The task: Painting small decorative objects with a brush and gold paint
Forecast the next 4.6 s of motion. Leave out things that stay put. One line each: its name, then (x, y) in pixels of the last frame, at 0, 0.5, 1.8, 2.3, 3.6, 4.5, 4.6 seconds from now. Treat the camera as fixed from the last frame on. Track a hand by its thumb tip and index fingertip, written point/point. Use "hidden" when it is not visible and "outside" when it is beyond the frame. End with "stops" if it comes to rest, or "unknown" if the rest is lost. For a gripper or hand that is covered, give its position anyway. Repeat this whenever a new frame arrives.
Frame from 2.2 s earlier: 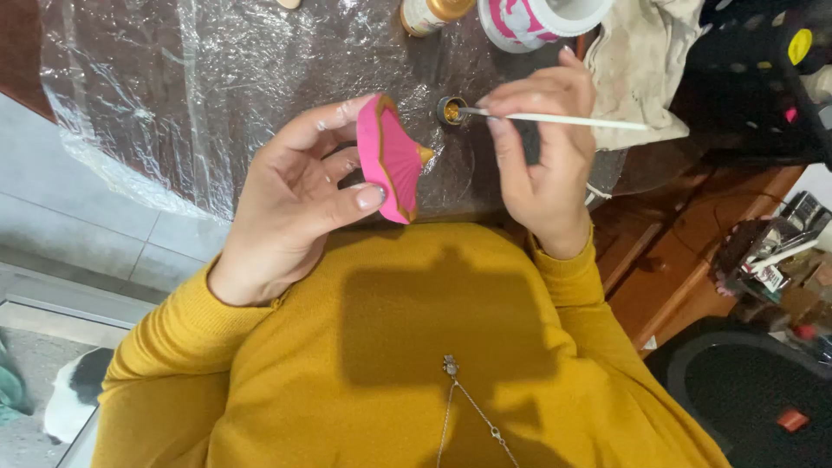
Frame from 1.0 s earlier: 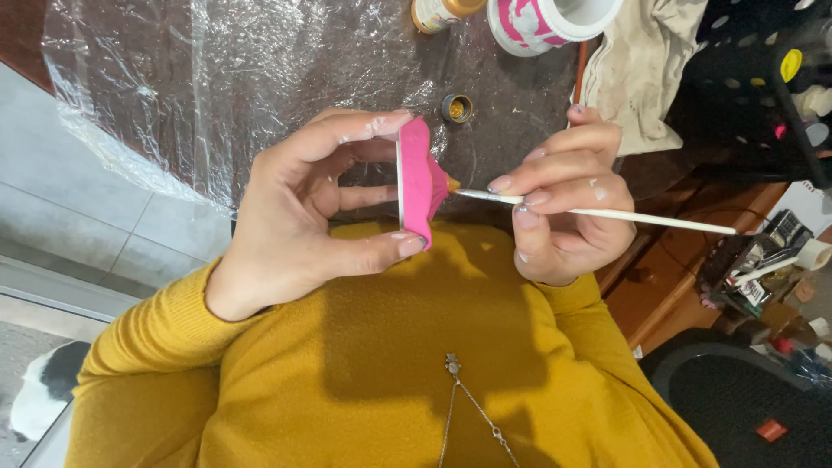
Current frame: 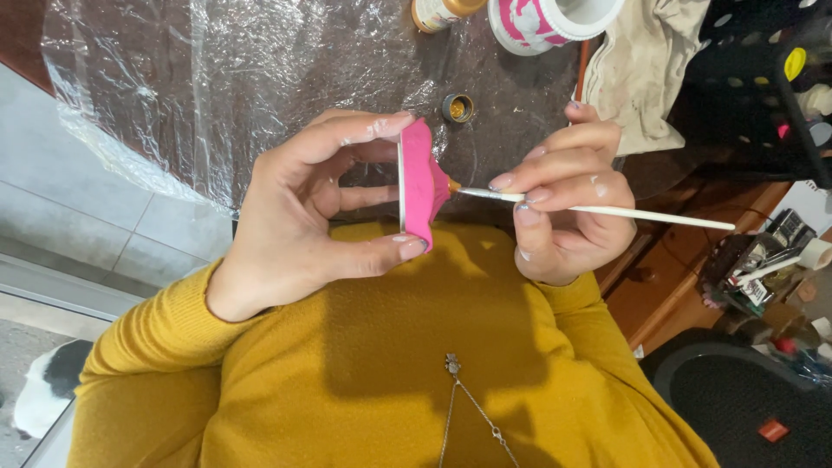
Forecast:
pink carousel lid with gold trim: (421, 185) (421, 186) (419, 179) (423, 176) (408, 164) stops
white-handled paintbrush: (595, 209) (594, 213) (587, 228) (652, 230) (551, 251) (520, 255) (519, 254)
left hand: (420, 254)/(405, 125) (418, 252)/(400, 131) (407, 225)/(399, 125) (391, 186)/(406, 136) (403, 214)/(378, 115) stops
right hand: (530, 203)/(538, 206) (530, 208)/(536, 209) (528, 215)/(534, 216) (598, 196)/(605, 199) (519, 225)/(522, 223) (493, 233)/(492, 225) (490, 231)/(486, 220)

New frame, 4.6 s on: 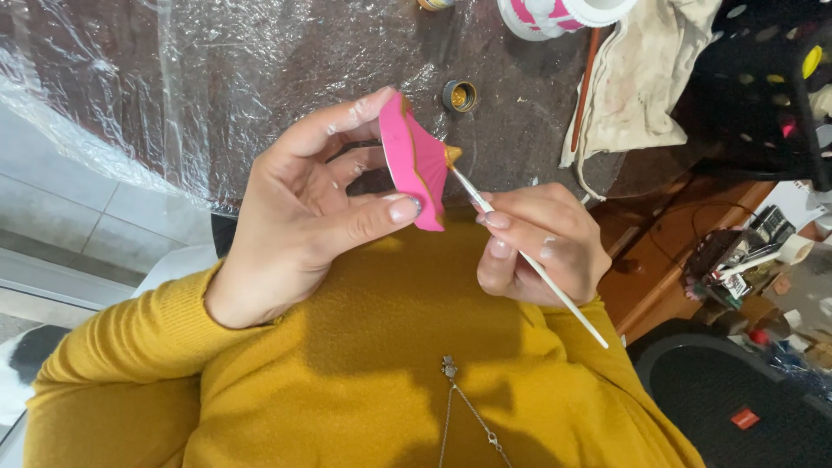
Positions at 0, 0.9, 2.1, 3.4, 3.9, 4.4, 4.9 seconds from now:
pink carousel lid with gold trim: (415, 160) (415, 161) (415, 162) (413, 161) (411, 162) (423, 174) (445, 219)
white-handled paintbrush: (529, 257) (532, 258) (534, 259) (532, 257) (539, 257) (610, 249) (629, 304)
left hand: (409, 214)/(385, 104) (402, 203)/(387, 103) (399, 198)/(389, 107) (386, 185)/(392, 110) (384, 183)/(394, 109) (419, 248)/(394, 119) (442, 281)/(430, 243)
right hand: (499, 232)/(495, 220) (504, 233)/(501, 223) (509, 236)/(520, 229) (503, 230)/(496, 223) (510, 235)/(508, 225) (584, 236)/(573, 226) (567, 277)/(579, 265)

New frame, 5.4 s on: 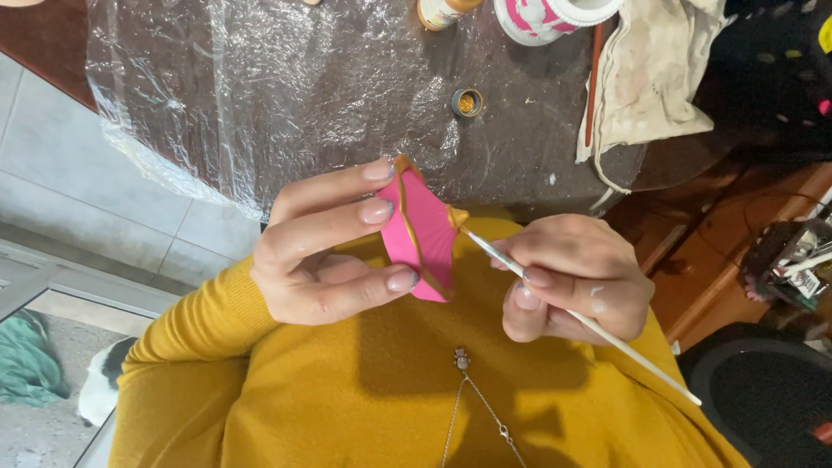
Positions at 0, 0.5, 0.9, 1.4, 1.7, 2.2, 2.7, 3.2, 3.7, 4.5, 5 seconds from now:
pink carousel lid with gold trim: (420, 227) (423, 228) (423, 230) (424, 230) (423, 231) (423, 232) (422, 232) (423, 232) (423, 232) (417, 226) (415, 197)
white-handled paintbrush: (581, 317) (575, 314) (571, 317) (568, 320) (567, 320) (566, 319) (569, 324) (567, 321) (568, 322) (580, 321) (557, 291)
left hand: (405, 270)/(401, 271) (419, 271)/(407, 274) (430, 277)/(410, 278) (429, 272)/(410, 275) (427, 275)/(410, 275) (428, 273)/(411, 274) (420, 273)/(410, 275) (417, 272)/(410, 275) (419, 273)/(410, 276) (433, 279)/(400, 231) (432, 263)/(381, 163)
right hand: (524, 287)/(535, 268) (518, 283)/(526, 262) (517, 285)/(530, 270) (514, 285)/(529, 279) (516, 286)/(527, 278) (513, 284)/(529, 279) (518, 288)/(534, 284) (514, 287)/(533, 282) (516, 289)/(529, 284) (530, 290)/(537, 278) (507, 257)/(514, 247)

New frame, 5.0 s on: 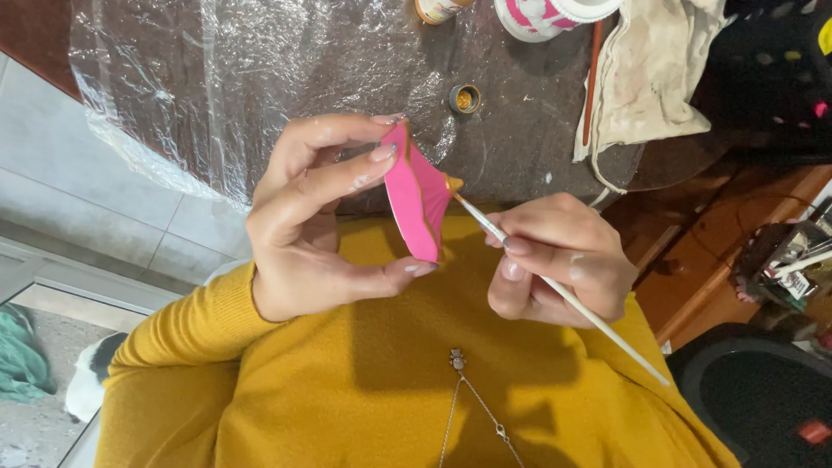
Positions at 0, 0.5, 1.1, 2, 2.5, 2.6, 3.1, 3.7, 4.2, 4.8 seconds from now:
pink carousel lid with gold trim: (417, 192) (415, 191) (416, 191) (415, 189) (414, 189) (413, 189) (411, 189) (410, 190) (400, 180) (395, 162)
white-handled paintbrush: (562, 290) (557, 286) (556, 284) (559, 289) (557, 288) (554, 288) (555, 288) (553, 283) (620, 260) (553, 123)
left hand: (434, 260)/(383, 157) (430, 261)/(381, 160) (433, 261)/(382, 163) (432, 261)/(379, 156) (431, 260)/(377, 156) (428, 262)/(373, 157) (425, 264)/(370, 150) (420, 262)/(370, 150) (399, 248)/(362, 130) (382, 208)/(360, 115)
right hand: (511, 255)/(518, 245) (505, 249)/(512, 239) (506, 248)/(515, 239) (507, 248)/(510, 243) (508, 251)/(512, 242) (501, 251)/(504, 243) (504, 253)/(510, 245) (501, 247)/(505, 239) (570, 226)/(581, 215) (503, 110)/(501, 121)

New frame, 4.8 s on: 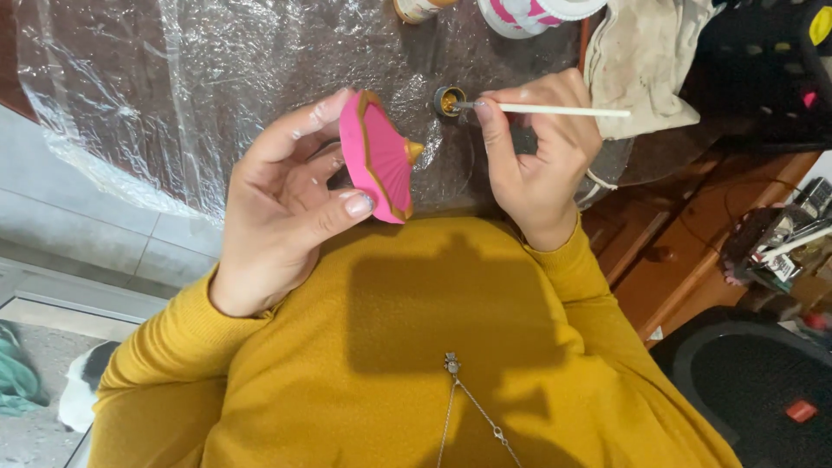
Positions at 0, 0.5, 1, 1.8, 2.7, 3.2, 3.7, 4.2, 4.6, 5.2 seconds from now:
pink carousel lid with gold trim: (378, 156) (381, 161) (393, 186) (395, 189) stops
white-handled paintbrush: (541, 109) (559, 113) (576, 172) (556, 193) (554, 196) (554, 201) stops
left hand: (367, 206)/(338, 107) (370, 207)/(339, 116) (387, 244)/(363, 135) (395, 254)/(374, 137) (393, 252)/(373, 136) (392, 250)/(371, 135) (391, 251)/(371, 137) (393, 252)/(373, 138) (394, 253)/(368, 140) (396, 258)/(375, 141)
right hand: (489, 97)/(487, 109) (500, 98)/(498, 108) (514, 177)/(517, 179) (495, 193)/(508, 188) (489, 195)/(501, 194) (491, 198)/(500, 199) stops

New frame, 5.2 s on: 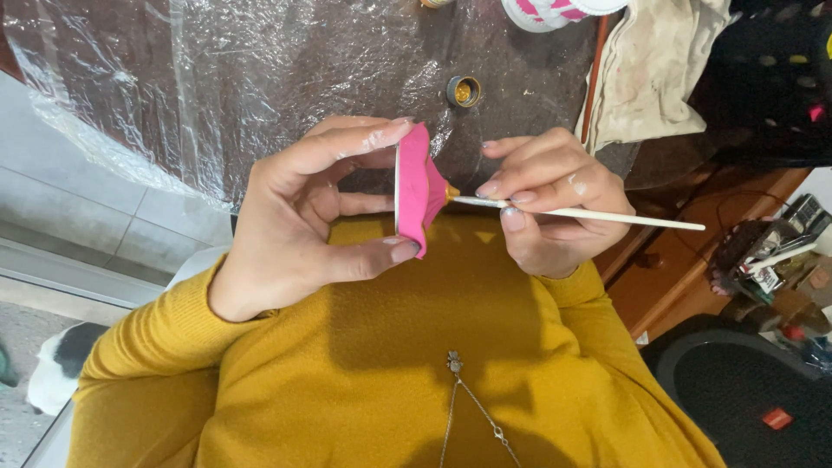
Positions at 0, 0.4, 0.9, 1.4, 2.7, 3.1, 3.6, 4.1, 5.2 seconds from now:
pink carousel lid with gold trim: (419, 191) (420, 192) (437, 213) (436, 216) (433, 223) (432, 223) (431, 225) (400, 238) (419, 180)
white-handled paintbrush: (577, 213) (580, 208) (618, 246) (604, 241) (601, 227) (599, 229) (596, 231) (655, 237) (707, 304)
left hand: (413, 258)/(402, 136) (412, 262)/(404, 140) (434, 276)/(422, 198) (432, 279)/(420, 211) (428, 286)/(415, 225) (428, 283)/(417, 225) (425, 291)/(417, 230) (355, 297)/(370, 175) (366, 229)/(386, 99)
right hand: (511, 206)/(521, 205) (512, 199)/(521, 201) (549, 240)/(569, 236) (532, 235)/(544, 228) (538, 228)/(551, 219) (535, 227)/(544, 221) (533, 232)/(544, 223) (611, 229)/(623, 220) (602, 258)/(627, 253)

